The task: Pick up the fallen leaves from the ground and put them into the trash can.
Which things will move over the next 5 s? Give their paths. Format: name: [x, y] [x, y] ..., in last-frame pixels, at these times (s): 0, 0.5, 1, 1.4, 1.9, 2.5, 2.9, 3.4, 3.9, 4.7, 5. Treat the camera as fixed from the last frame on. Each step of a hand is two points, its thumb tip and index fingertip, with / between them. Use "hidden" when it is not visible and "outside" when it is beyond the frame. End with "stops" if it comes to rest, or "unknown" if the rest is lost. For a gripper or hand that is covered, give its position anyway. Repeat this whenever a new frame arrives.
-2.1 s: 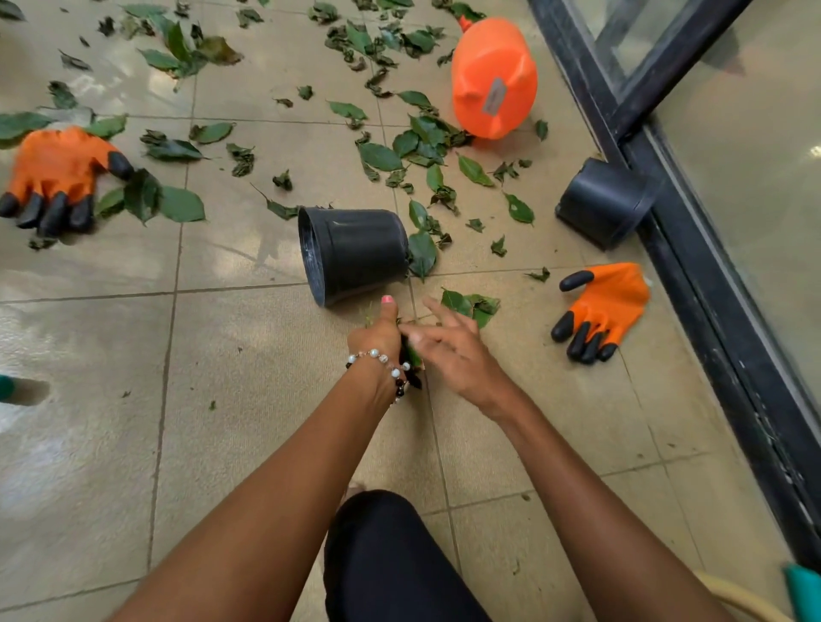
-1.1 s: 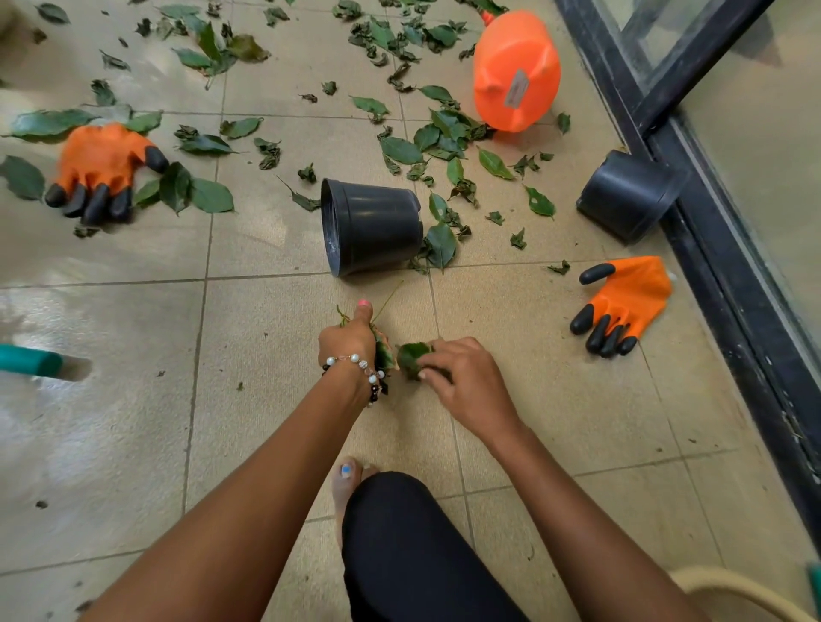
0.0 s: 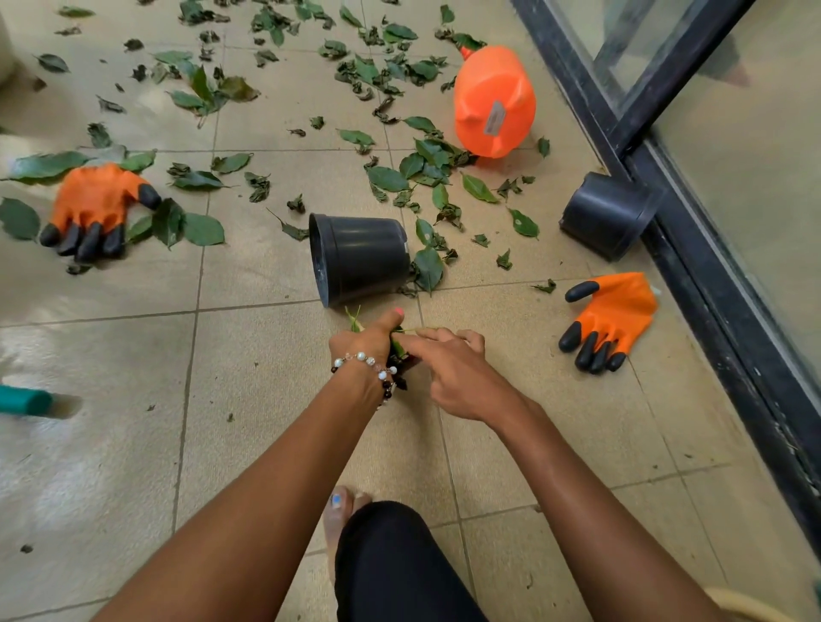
bunch of green leaves: [399, 353] [363, 338] [356, 343] [382, 361] [357, 367] [464, 341] [448, 306] [425, 312] [409, 320] [417, 332] [445, 280]
broad dark green leaf: [428, 269] [427, 266] [420, 286] hidden hidden hidden hidden hidden hidden hidden hidden
small narrow green leaf: [425, 232] [425, 232] [425, 232] [425, 232] [425, 232] [425, 232] [425, 232] [425, 232] [426, 250] [458, 306] hidden
left hand: [406, 310]/[390, 336] [368, 315]/[363, 320] [362, 321]/[364, 315] [365, 302]/[380, 338] [360, 324]/[353, 344] [478, 294]/[472, 317] [457, 268]/[443, 284] [433, 281]/[427, 295] [418, 286]/[407, 302] [413, 297]/[407, 307] [429, 245]/[424, 245]
right hand: [447, 370]/[390, 330] [427, 285]/[435, 249] [421, 299]/[417, 292] [382, 344]/[380, 334] [394, 385]/[378, 371] [472, 303]/[473, 285] [520, 293]/[532, 275] [451, 260]/[450, 233] [425, 276]/[417, 240] [459, 303]/[456, 292] [486, 232]/[483, 258]

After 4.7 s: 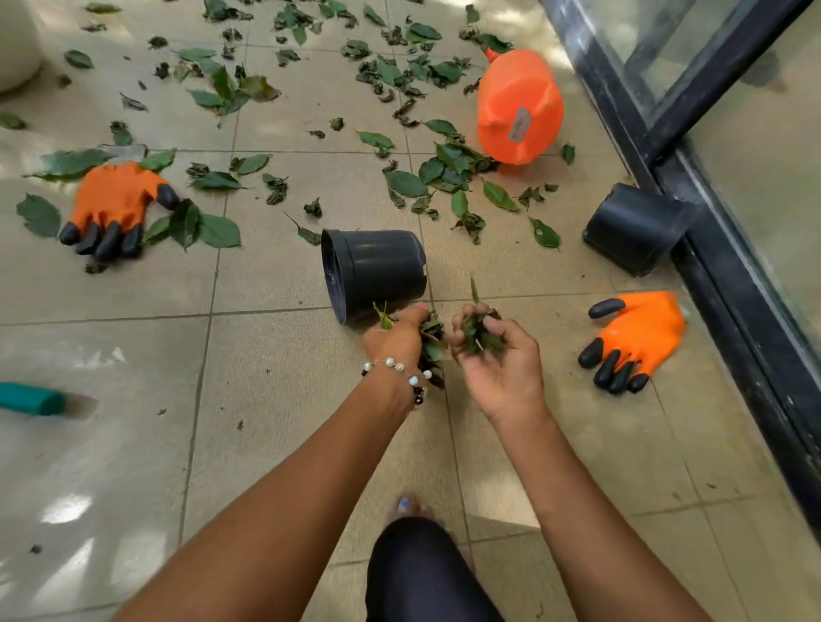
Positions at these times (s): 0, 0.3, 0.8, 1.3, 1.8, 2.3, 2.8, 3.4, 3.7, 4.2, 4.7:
bunch of green leaves: [432, 346] [466, 293] hidden hidden hidden hidden outside outside outside outside outside
left hand: [430, 309]/[423, 320] [449, 259]/[443, 259] outside unknown
right hand: [478, 319]/[474, 308] [510, 249]/[506, 276] unknown

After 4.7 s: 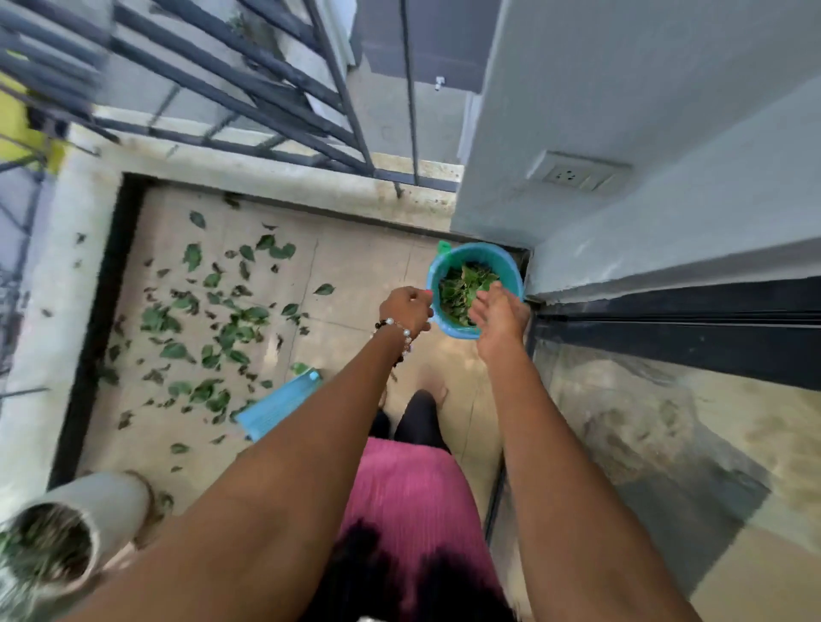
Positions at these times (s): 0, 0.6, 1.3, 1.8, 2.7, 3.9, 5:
left hand: [428, 293]/[434, 305] [119, 464]/[133, 451] outside outside outside outside outside
right hand: [487, 289]/[487, 287] [175, 415]/[198, 411] outside outside outside outside outside

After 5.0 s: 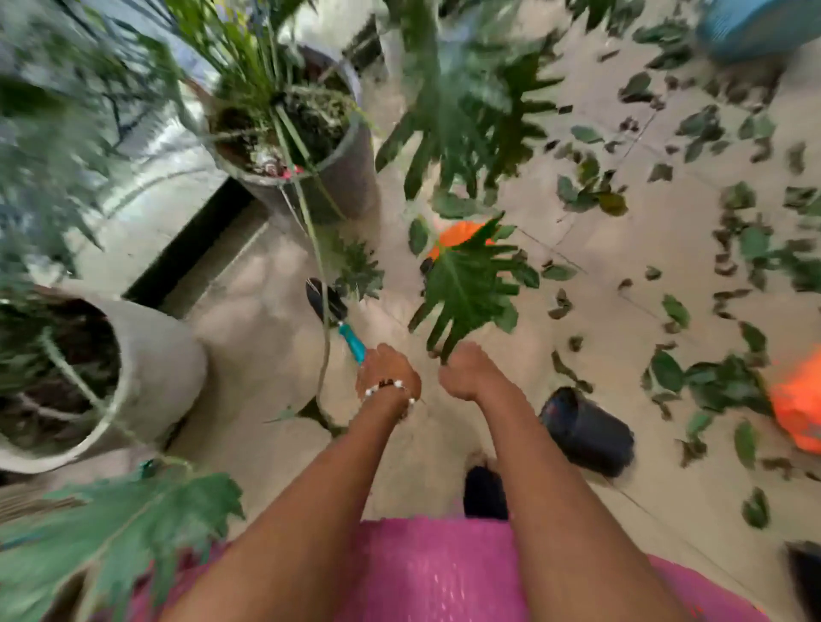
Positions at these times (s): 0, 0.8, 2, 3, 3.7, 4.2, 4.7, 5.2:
pair of overlapping green leaves: hidden [485, 296] [485, 296] [485, 296] [481, 295] [490, 318] hidden hidden
left hand: [399, 369]/[383, 355] [352, 298]/[359, 293] [496, 294]/[492, 290] [434, 299]/[424, 285] [431, 302]/[426, 306] [481, 315]/[496, 318] [515, 330]/[523, 334] [511, 333]/[509, 355]
right hand: [446, 368]/[437, 357] [455, 336]/[451, 334] [496, 303]/[503, 279] [517, 313]/[511, 316] [482, 312]/[480, 306] [498, 326]/[496, 314] [524, 361]/[515, 350] [576, 392]/[581, 377]

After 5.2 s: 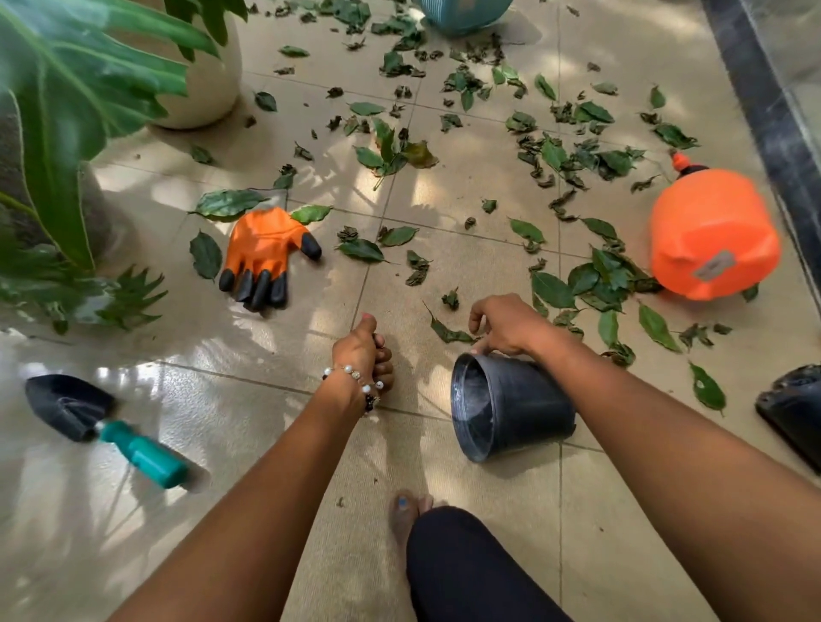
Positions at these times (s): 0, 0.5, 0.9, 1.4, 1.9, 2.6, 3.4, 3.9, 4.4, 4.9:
curled leaf with thin stem: [449, 333] [427, 327] [445, 316] [455, 320] hidden hidden hidden hidden hidden hidden
handful of green and shriveled leaves: [378, 363] [383, 362] [394, 356] [440, 338] [438, 347] [471, 347] [512, 328] [531, 324] [493, 315] [473, 324]
left hand: [369, 316]/[376, 342] [374, 308]/[382, 335] [383, 314]/[396, 337] [452, 305]/[452, 323] [437, 310]/[451, 316] [478, 314]/[482, 320] [519, 288]/[528, 309] [513, 268]/[523, 305] [495, 267]/[504, 293] [471, 279]/[486, 305]
right hand: [477, 353]/[473, 333] [445, 353]/[417, 312] [443, 328]/[434, 314] [477, 327]/[476, 300] [499, 373]/[495, 365] [477, 337]/[476, 323] [622, 381]/[603, 360] [544, 316]/[525, 307] [563, 334]/[552, 296] [520, 353]/[511, 339]

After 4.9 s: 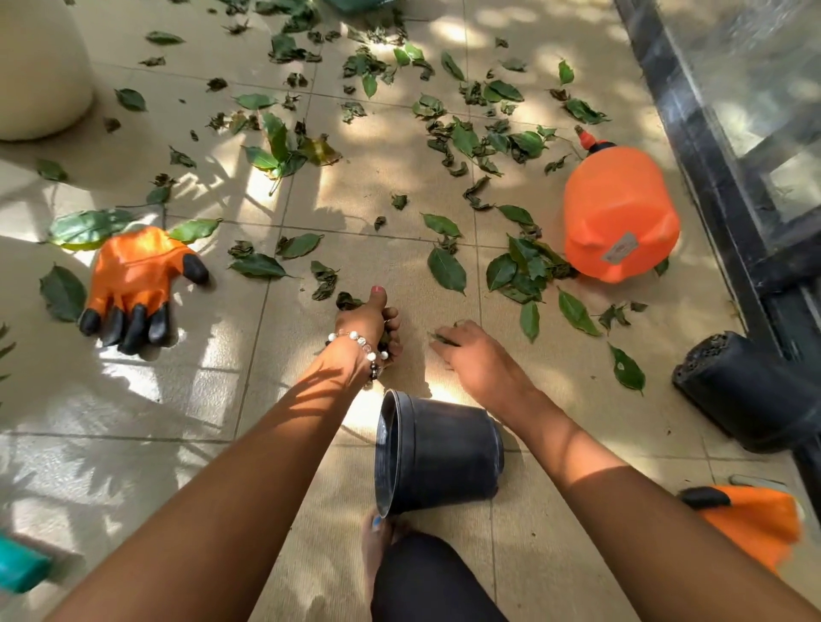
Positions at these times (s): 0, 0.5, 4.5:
handful of green and shriveled leaves: [385, 336] [372, 350] [171, 177]
left hand: [379, 287]/[395, 315] [356, 278]/[385, 312] [152, 126]/[156, 131]
right hand: [441, 359]/[433, 344] [370, 319]/[365, 308] [344, 199]/[343, 208]

